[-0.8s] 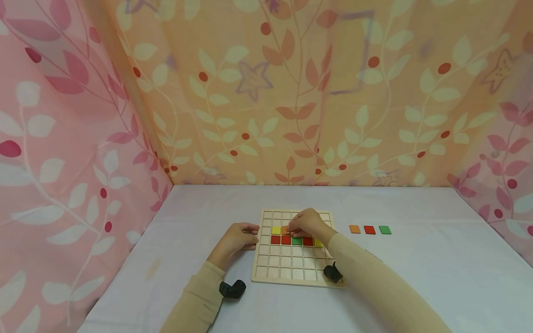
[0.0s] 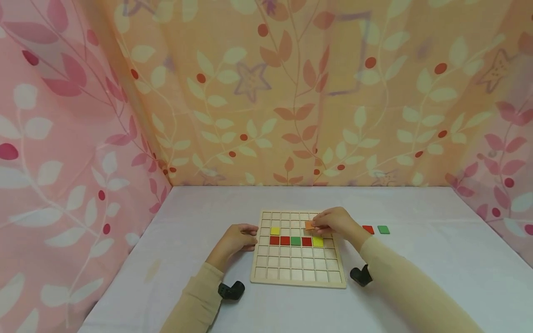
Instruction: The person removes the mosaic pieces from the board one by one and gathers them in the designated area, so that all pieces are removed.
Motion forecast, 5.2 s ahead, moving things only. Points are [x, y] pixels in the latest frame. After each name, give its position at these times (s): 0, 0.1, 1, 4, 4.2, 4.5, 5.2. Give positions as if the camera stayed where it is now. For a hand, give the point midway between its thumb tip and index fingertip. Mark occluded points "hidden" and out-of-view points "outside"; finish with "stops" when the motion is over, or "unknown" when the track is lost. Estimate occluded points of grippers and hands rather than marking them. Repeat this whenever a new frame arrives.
orange square tile: [309, 225] [314, 225] [343, 225] hidden [397, 230] stops
right hand: [311, 223] [315, 223] [346, 223] unknown

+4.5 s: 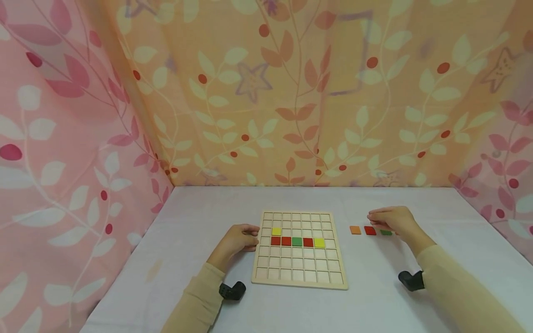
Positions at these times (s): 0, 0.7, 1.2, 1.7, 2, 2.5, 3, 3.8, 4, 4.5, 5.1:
yellow square tile: [277, 231] [277, 231] [277, 231] [277, 231] [277, 231] [277, 231] [277, 231] [276, 232] [276, 232] [275, 231] [288, 223]
right hand: [370, 216] [331, 218] [312, 220] [298, 221] [292, 224] [284, 228] [278, 231] [277, 231] [278, 230] [276, 230] [290, 222]

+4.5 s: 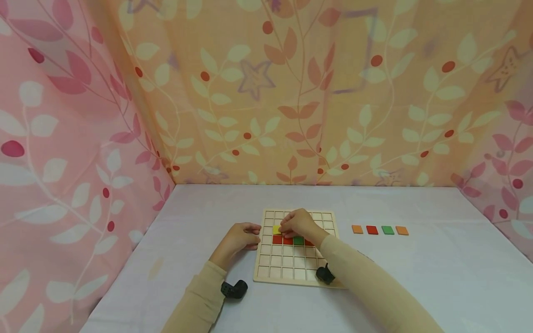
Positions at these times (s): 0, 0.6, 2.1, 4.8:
yellow square tile: [277, 229] [290, 222] [346, 221] hidden
right hand: [278, 228] [292, 221] [349, 220] unknown

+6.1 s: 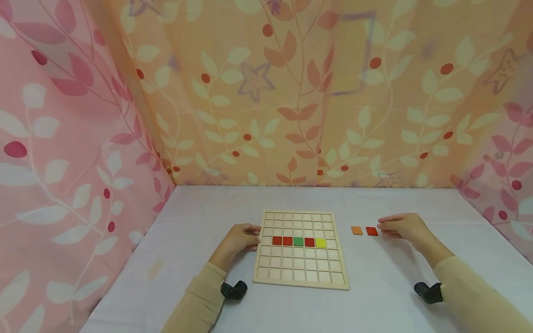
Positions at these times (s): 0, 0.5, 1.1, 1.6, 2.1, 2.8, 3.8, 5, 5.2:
yellow square tile: [321, 243] [321, 243] [321, 243] [321, 243] [320, 243] [320, 242] [326, 241] [358, 244] [360, 244]
right hand: [380, 224] [352, 232] [334, 239] [325, 242] [324, 243] [323, 242] [329, 239] [362, 243] [362, 243]

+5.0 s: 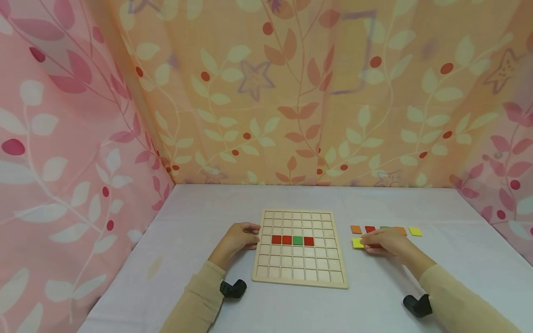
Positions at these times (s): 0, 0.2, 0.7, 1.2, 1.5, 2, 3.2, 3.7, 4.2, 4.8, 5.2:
red square tile: [309, 241] [309, 241] [309, 241] [309, 241] [309, 241] [309, 241] [308, 241] [308, 240] [309, 240] [330, 239] [346, 239]
right hand: [361, 242] [361, 242] [364, 243] [356, 235] [335, 235] [317, 239] [311, 241] [311, 239] [311, 238] [333, 238] [350, 239]

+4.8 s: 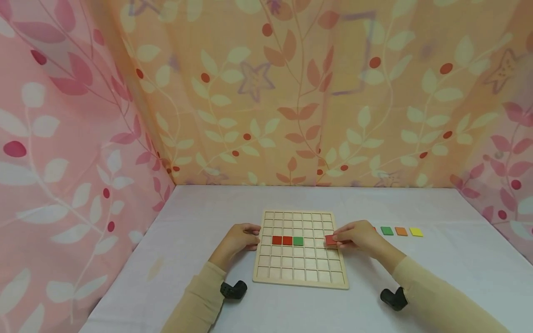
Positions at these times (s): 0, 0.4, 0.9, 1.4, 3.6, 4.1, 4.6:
red square tile: [331, 240] [347, 240] [362, 242] [372, 243] [376, 245] stops
right hand: [333, 239] [350, 239] [365, 240] [376, 239] [381, 245] [382, 241] [346, 235]

